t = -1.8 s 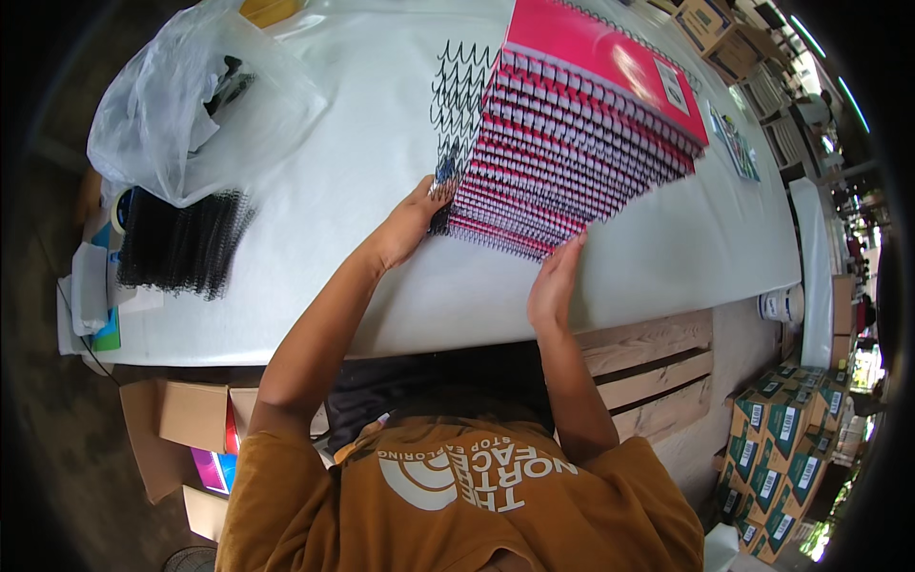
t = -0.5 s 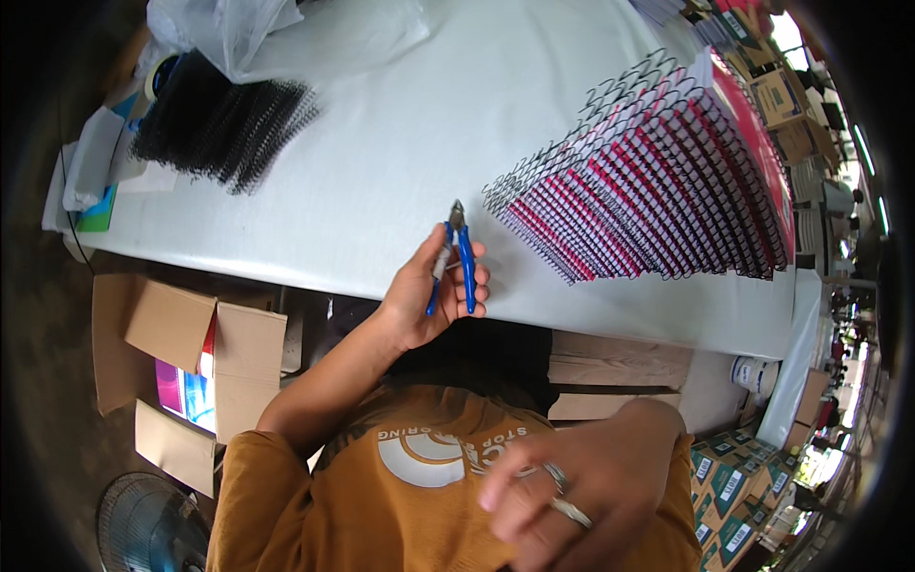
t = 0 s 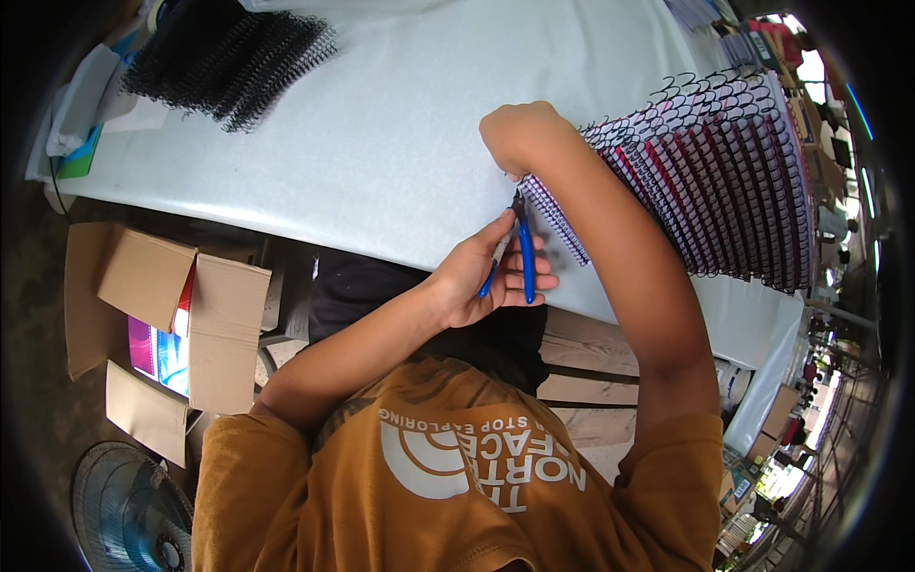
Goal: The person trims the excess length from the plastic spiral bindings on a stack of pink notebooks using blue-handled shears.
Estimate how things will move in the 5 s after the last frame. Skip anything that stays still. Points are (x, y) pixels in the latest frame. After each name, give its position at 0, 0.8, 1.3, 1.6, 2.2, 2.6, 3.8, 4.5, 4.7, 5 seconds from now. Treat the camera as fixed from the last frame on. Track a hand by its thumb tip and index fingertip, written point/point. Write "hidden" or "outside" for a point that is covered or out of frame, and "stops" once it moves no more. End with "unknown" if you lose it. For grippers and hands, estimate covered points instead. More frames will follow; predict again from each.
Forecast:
blue-handled shears: (516, 243) (518, 235) (515, 234) (514, 230) (509, 231) (516, 228) (525, 220) (540, 222) stops
bunch of black spiral offcuts: hidden hidden hidden hidden (517, 168) (520, 163) (541, 156) stops
left hand: (505, 212)/(543, 247) (512, 204)/(538, 245) (510, 197)/(537, 241) (507, 201)/(531, 244) (497, 200)/(527, 241) (508, 191)/(538, 235) (516, 188)/(542, 236) (528, 185)/(554, 235) (527, 193)/(553, 243) (533, 195)/(554, 237)
right hand: (518, 170)/(514, 154) (518, 172)/(513, 156) (519, 167)/(508, 166) (520, 168)/(511, 170) (523, 158)/(506, 161) (525, 157)/(505, 160) (544, 152)/(528, 153) (559, 154)/(542, 150) (558, 156)/(536, 151) (552, 153)/(528, 149)

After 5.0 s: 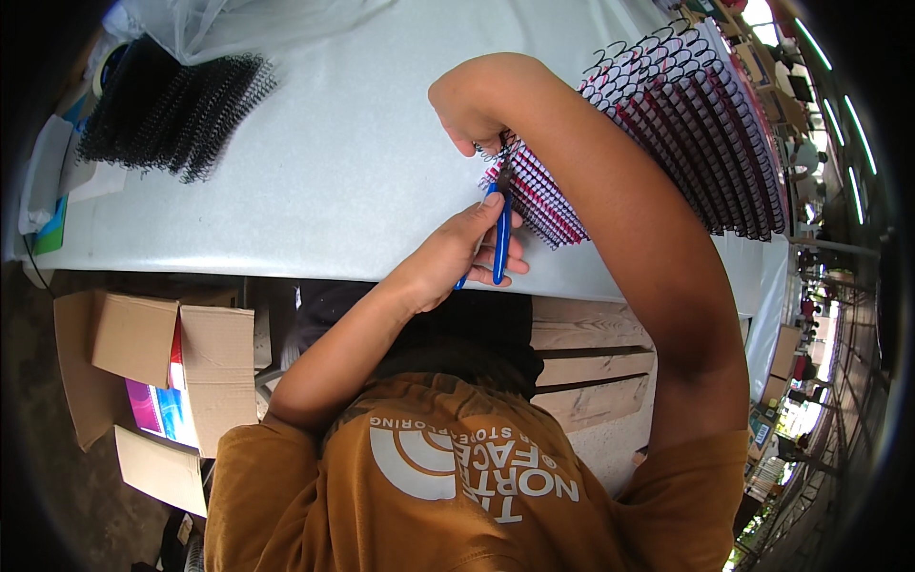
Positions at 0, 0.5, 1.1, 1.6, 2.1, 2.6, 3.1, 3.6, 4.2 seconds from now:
blue-handled shears: (499, 219) (493, 225) (514, 210) (510, 222) (525, 206) (540, 208) (518, 202) (549, 209) (552, 198)
bunch of black spiral offcuts: (493, 146) (493, 144) (523, 136) (526, 123) (528, 120) hidden hidden hidden hidden
left hand: (489, 190)/(519, 228) (479, 194)/(512, 237) (496, 176)/(539, 217) (494, 186)/(531, 233) (506, 163)/(544, 215) (525, 175)/(565, 220) (502, 173)/(543, 220) (526, 171)/(572, 224) (533, 160)/(579, 211)
right hand: (501, 145)/(478, 146) (500, 140)/(477, 141) (523, 138)/(514, 129) (525, 132)/(507, 130) (522, 130)/(504, 128) unknown

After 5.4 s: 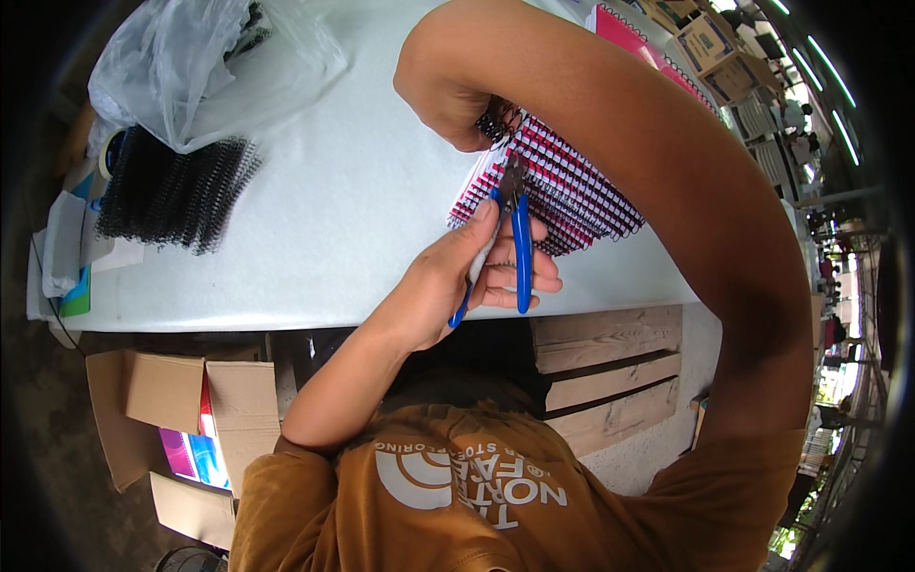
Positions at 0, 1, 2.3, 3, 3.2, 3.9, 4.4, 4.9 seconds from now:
blue-handled shears: (509, 223) (520, 217) (556, 212) (597, 190) (605, 209) (713, 204) (757, 221) (702, 191)
bunch of black spiral offcuts: hidden hidden (487, 75) (471, 71) (486, 82) (480, 81) (463, 74) (477, 37)
left hand: (471, 188)/(532, 229) (469, 196)/(544, 243) (488, 178)/(555, 219) (464, 157)/(542, 209) (483, 166)/(561, 204) (466, 158)/(569, 215) (501, 141)/(612, 200) (469, 147)/(532, 190)

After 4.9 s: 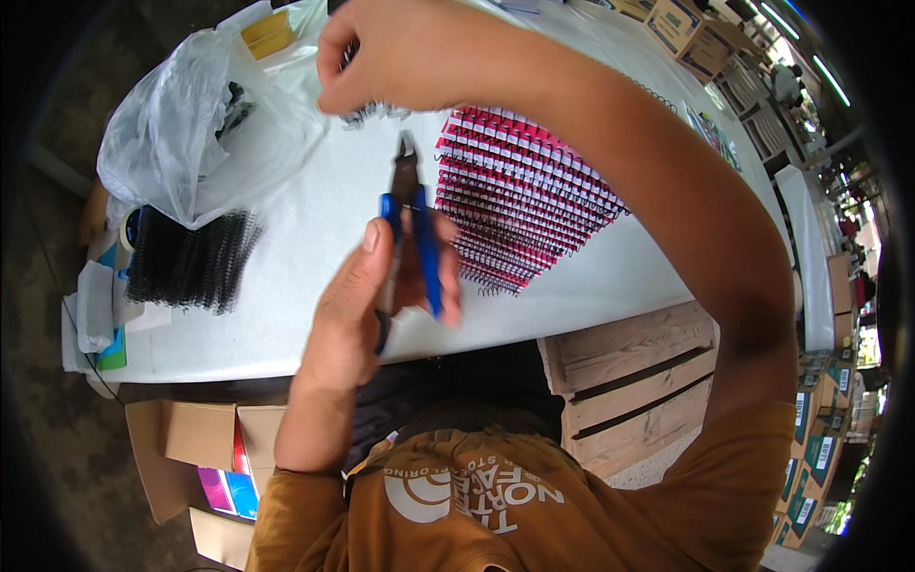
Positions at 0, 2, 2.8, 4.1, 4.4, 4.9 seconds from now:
blue-handled shears: (407, 226) (279, 232) (334, 194) (420, 189) (411, 209) (418, 220)
bunch of black spiral offcuts: (366, 109) (268, 163) hidden hidden hidden hidden
left hand: (365, 213)/(449, 228) (232, 167)/(281, 146) (316, 226)/(384, 217) (455, 247)/(416, 212) (370, 235)/(466, 244) (367, 234)/(477, 243)
right hand: (320, 111)/(342, 92) (332, 349)/(310, 276) (535, 142)/(530, 107) (512, 175)/(521, 114) stops

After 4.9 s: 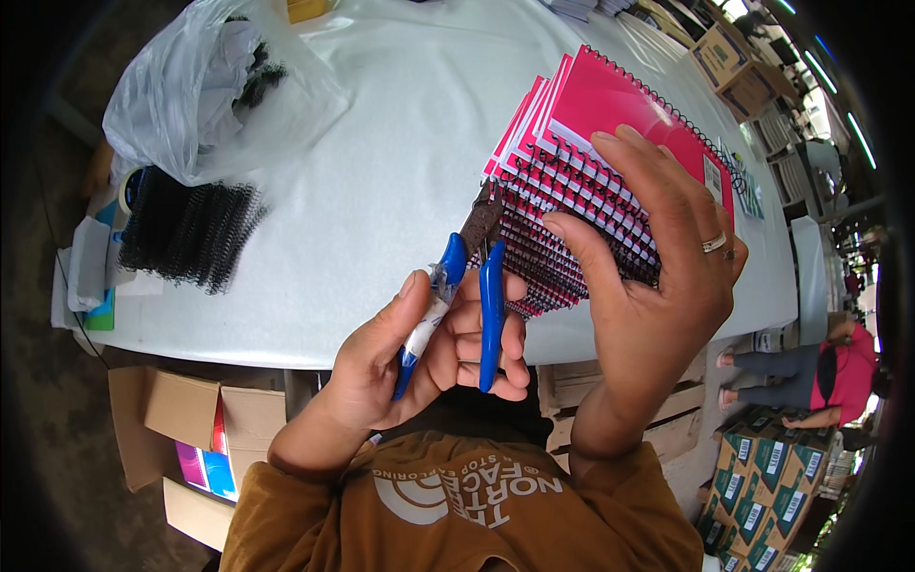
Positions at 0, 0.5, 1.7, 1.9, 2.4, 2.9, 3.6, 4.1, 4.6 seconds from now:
blue-handled shears: (470, 269) (463, 265) (460, 264) (456, 270) (455, 266) (450, 262) (449, 279) (442, 286) (462, 282)
left hand: (396, 256)/(514, 280) (404, 268)/(515, 284) (433, 285)/(491, 279) (405, 264)/(504, 292) (428, 281)/(489, 284) (443, 289)/(472, 274) (419, 282)/(490, 298) (408, 289)/(479, 305) (458, 309)/(430, 270)
right hand: (573, 217)/(605, 149) (565, 227)/(606, 143) (561, 241)/(604, 141) (560, 238)/(602, 134) (567, 228)/(606, 137) (565, 247)/(600, 133) (563, 257)/(600, 129) (564, 262)/(598, 134) (565, 230)/(578, 147)

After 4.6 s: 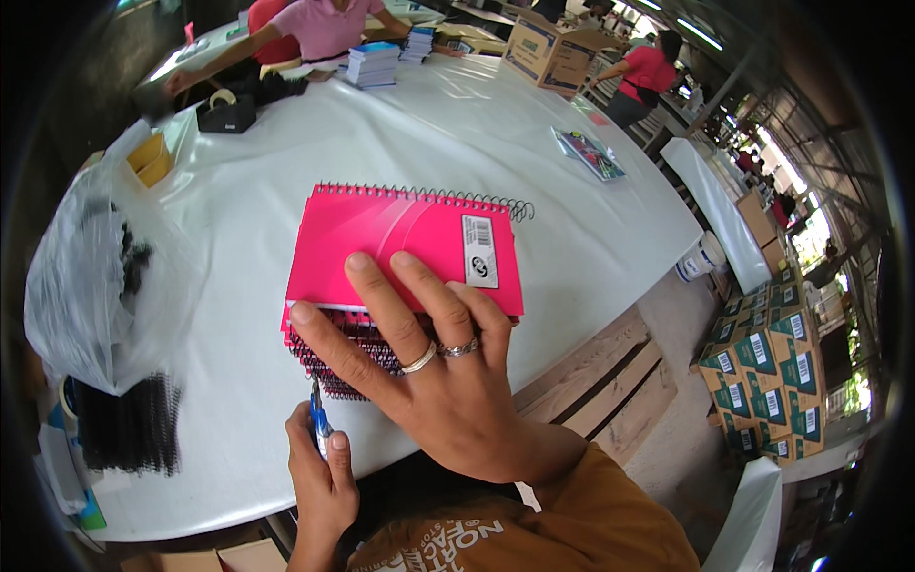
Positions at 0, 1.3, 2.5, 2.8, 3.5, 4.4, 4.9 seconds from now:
blue-handled shears: (320, 418) (321, 406) (337, 423) (327, 416) (315, 421) (305, 416) (285, 405)
left hand: (335, 434)/(309, 407) (328, 430)/(331, 410) (307, 430)/(364, 409) (295, 423)/(352, 414) (280, 418)/(340, 414) (281, 418)/(324, 405) (263, 401)/(298, 394)
right hand: (360, 354)/(316, 303) outside (426, 374)/(509, 271) (418, 368)/(495, 254) (399, 372)/(463, 273) (427, 396)/(471, 286) (438, 392)/(461, 286)

